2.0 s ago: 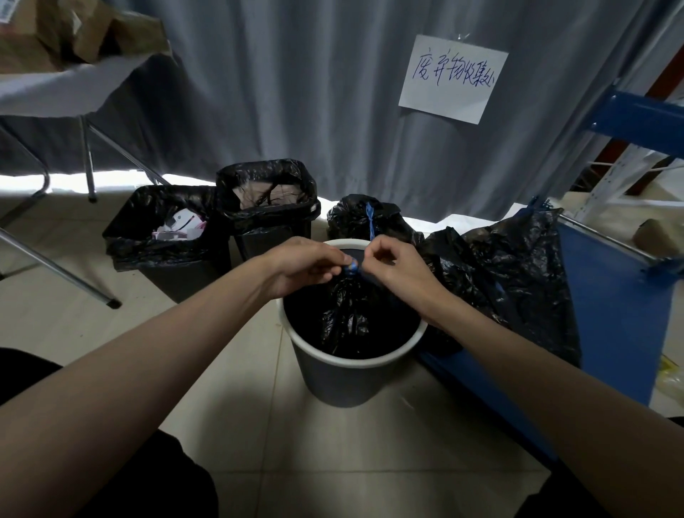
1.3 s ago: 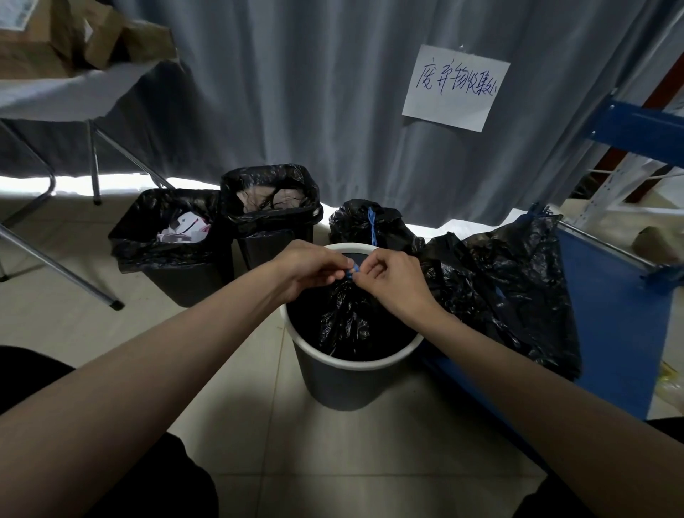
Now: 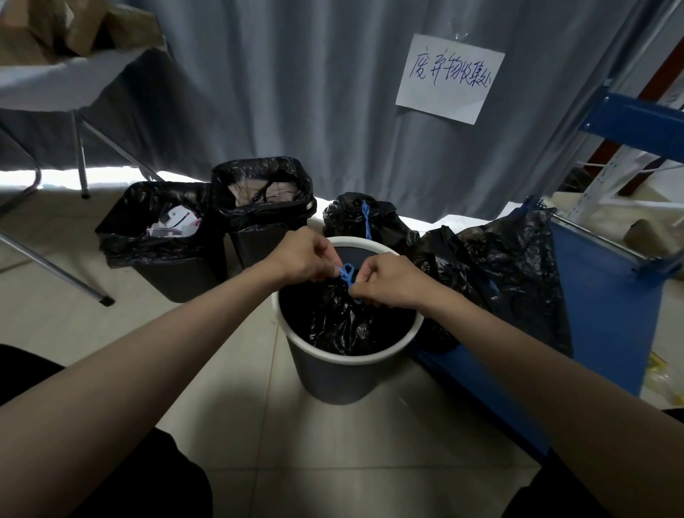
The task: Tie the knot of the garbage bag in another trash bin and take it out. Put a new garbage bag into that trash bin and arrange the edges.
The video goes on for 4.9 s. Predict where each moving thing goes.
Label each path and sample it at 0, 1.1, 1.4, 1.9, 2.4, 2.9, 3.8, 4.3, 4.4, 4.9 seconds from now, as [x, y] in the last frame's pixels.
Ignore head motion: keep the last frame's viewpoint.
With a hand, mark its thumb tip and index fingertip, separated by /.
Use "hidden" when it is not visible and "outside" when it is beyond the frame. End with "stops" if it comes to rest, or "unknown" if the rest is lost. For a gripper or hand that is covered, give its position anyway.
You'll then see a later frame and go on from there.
filled black garbage bag with blue drawstring: [346, 316] [334, 309] [336, 316] [348, 314] [357, 284] [405, 153] [433, 151] [459, 187] [467, 211] [467, 211]
empty black garbage bag: [447, 272] [447, 272] [447, 272] [447, 272] [447, 272] [447, 272] [447, 272] [447, 272] [447, 272] [466, 273]
left hand: [337, 271]/[340, 268] [339, 269]/[326, 274] [338, 271]/[333, 278] [328, 293]/[332, 273] [329, 230]/[335, 219] [387, 23]/[388, 18] [412, 164]/[413, 159] [420, 228]/[422, 213] [428, 242]/[426, 237] [450, 280]/[466, 237]
right hand: [351, 291]/[359, 289] [346, 289]/[357, 301] [348, 297]/[353, 307] [362, 310]/[368, 282] [366, 248]/[356, 247] [468, 56]/[453, 63] [440, 182]/[444, 174] [461, 227]/[470, 213] [458, 253]/[475, 241] [475, 268]/[482, 272]

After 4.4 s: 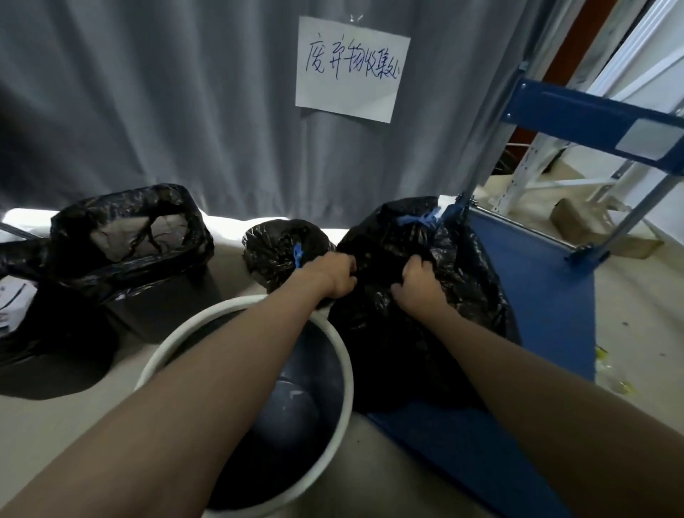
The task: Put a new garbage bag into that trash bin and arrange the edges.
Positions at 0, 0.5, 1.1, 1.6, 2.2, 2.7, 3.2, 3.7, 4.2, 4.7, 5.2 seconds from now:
empty black garbage bag: [383, 336] [398, 327] [333, 294] [211, 404] [224, 412] [189, 384] [216, 457] [220, 394] [215, 404] [193, 470] [219, 406]
left hand: [354, 278]/[353, 269] [385, 327]/[397, 267] [289, 245]/[279, 219] [175, 352]/[146, 321] [203, 348]/[181, 327] [181, 297]/[195, 289] [238, 444]/[235, 421] [158, 352]/[158, 316] [179, 361]/[162, 358] [193, 453]/[161, 412] [142, 381]/[134, 389]
right hand: [392, 285]/[409, 267] [412, 308]/[419, 315] [383, 278]/[386, 250] [262, 428]/[261, 395] [289, 370]/[297, 390] [265, 338]/[283, 352] [285, 368]/[277, 344] [274, 433]/[281, 387] [278, 354]/[288, 313] [241, 354]/[224, 355] [303, 290]/[292, 298]

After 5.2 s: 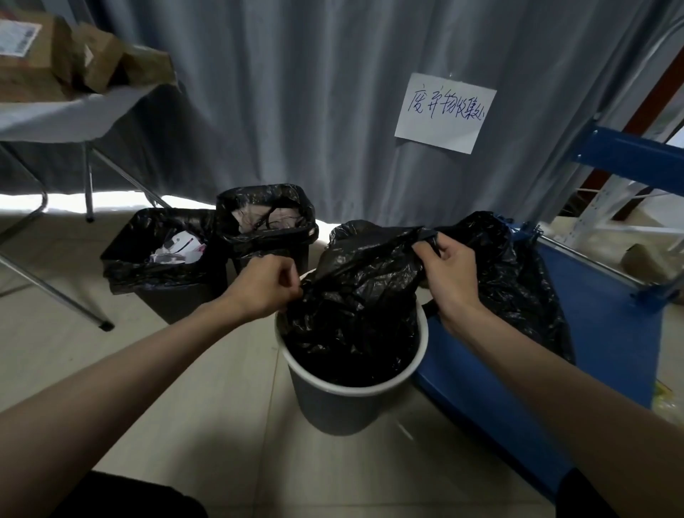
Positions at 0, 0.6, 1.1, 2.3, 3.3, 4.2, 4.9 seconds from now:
empty black garbage bag: [358, 299] [344, 318] [331, 320] [343, 327] [349, 317] [351, 328] [353, 327]
round gray trash bin with white rim: [347, 380] [347, 380] [347, 380] [347, 380] [347, 380] [356, 359] [362, 360]
left hand: [297, 290]/[295, 292] [328, 254]/[323, 264] [291, 297]/[298, 289] [318, 281]/[297, 289] [294, 271]/[304, 263] [305, 276]/[315, 268] [365, 287]/[362, 285]
right hand: [413, 243]/[404, 248] [353, 303]/[352, 314] [340, 350]/[346, 330] [367, 283]/[369, 289] [394, 278]/[386, 255] [400, 291]/[392, 279] [419, 291]/[393, 294]

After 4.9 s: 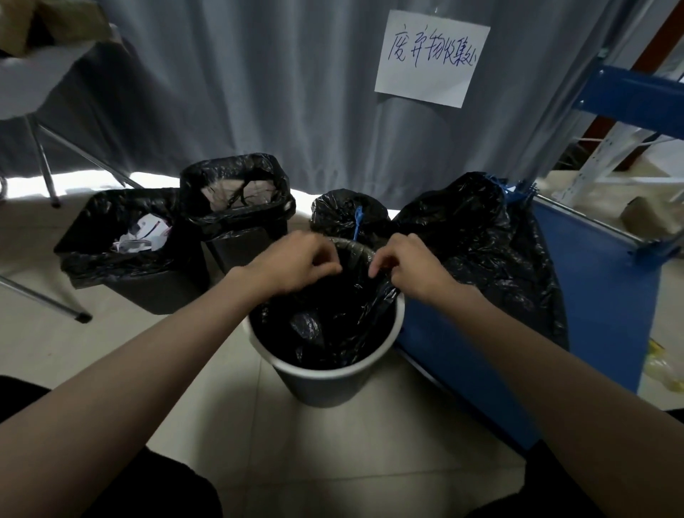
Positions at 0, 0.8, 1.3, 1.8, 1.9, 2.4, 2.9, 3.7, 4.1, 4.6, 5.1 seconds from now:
empty black garbage bag: [329, 312] [333, 304] [326, 305] [332, 298] [332, 297] [325, 279] [325, 282] [336, 288] [326, 292] [319, 299] [316, 294]
round gray trash bin with white rim: [324, 352] [324, 352] [324, 352] [324, 352] [324, 352] [324, 352] [324, 352] [324, 352] [324, 352] [310, 364] [306, 353]
left hand: [339, 269]/[336, 267] [290, 297]/[291, 298] [289, 281]/[285, 284] [331, 383]/[321, 350] [324, 386]/[316, 353] [354, 310]/[331, 308] [317, 305]/[312, 302] [318, 318]/[308, 313] [283, 346]/[276, 332] [286, 342]/[255, 345] [253, 331]/[232, 310]
right hand: [400, 269]/[371, 274] [429, 284]/[417, 283] [383, 314]/[381, 308] [404, 339]/[384, 320] [401, 338]/[388, 325] [398, 295]/[387, 289] [405, 294]/[398, 287] [388, 326]/[393, 324] [386, 338]/[393, 332] [365, 341]/[381, 354] [311, 356]/[319, 351]

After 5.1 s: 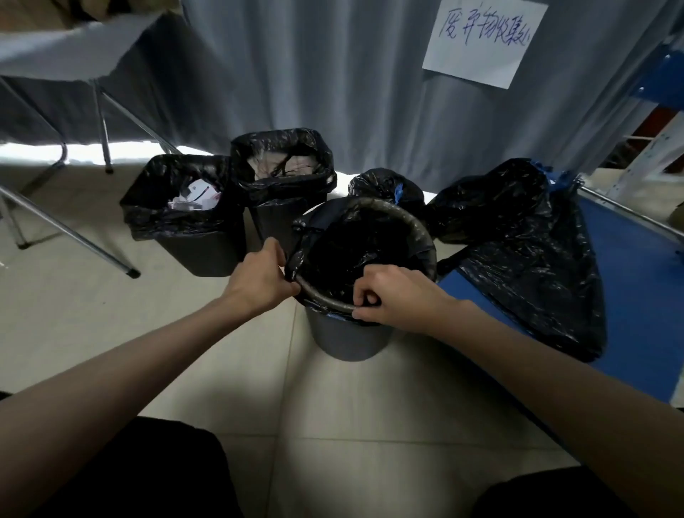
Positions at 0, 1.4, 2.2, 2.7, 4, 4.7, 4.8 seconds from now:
empty black garbage bag: [361, 254] [367, 272] [374, 279] [367, 273] [369, 268] [374, 267] [375, 265]
round gray trash bin with white rim: [356, 299] [364, 313] [374, 320] [367, 312] [365, 315] [371, 313] [371, 311]
left hand: [299, 285]/[281, 264] [313, 256]/[302, 241] [290, 272]/[295, 280] [302, 242]/[307, 251] [311, 330]/[307, 330] [357, 323]/[358, 306] [363, 317]/[359, 304]
right hand: [354, 309]/[362, 306] [423, 326]/[412, 321] [456, 312]/[441, 317] [455, 297]/[440, 301] [394, 318]/[394, 314] [420, 316]/[427, 291] [422, 315]/[451, 303]

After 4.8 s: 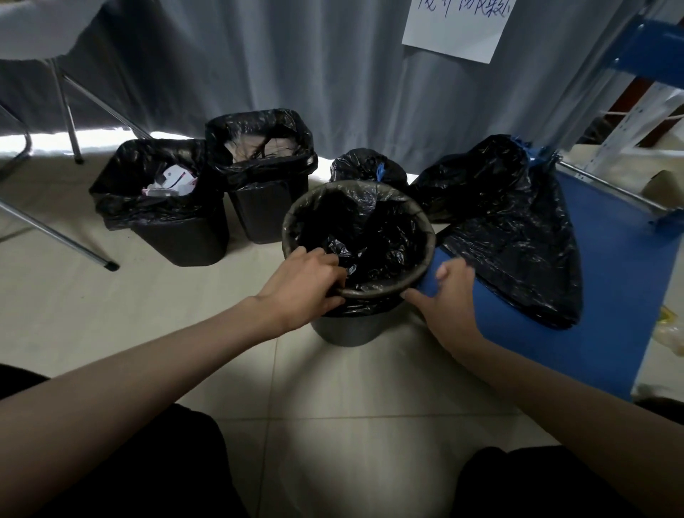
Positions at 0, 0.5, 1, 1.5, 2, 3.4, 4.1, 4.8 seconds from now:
empty black garbage bag: [359, 244] [357, 243] [355, 243] [333, 248] [334, 251] [300, 244] [301, 248] [306, 251]
round gray trash bin with white rim: [355, 286] [355, 284] [354, 285] [333, 290] [335, 291] [306, 284] [307, 288] [308, 290]
left hand: [348, 295]/[345, 282] [346, 298]/[346, 288] [361, 306]/[359, 294] [324, 309]/[332, 276] [324, 313]/[334, 304] [353, 288]/[348, 280] [354, 299]/[344, 292] [348, 299]/[337, 292]
right hand: [407, 291]/[435, 278] [410, 319]/[410, 316] [420, 278]/[416, 278] [419, 268]/[410, 268] [409, 268]/[407, 253] [370, 282]/[369, 281] [374, 280]/[371, 269] [405, 304]/[405, 301]

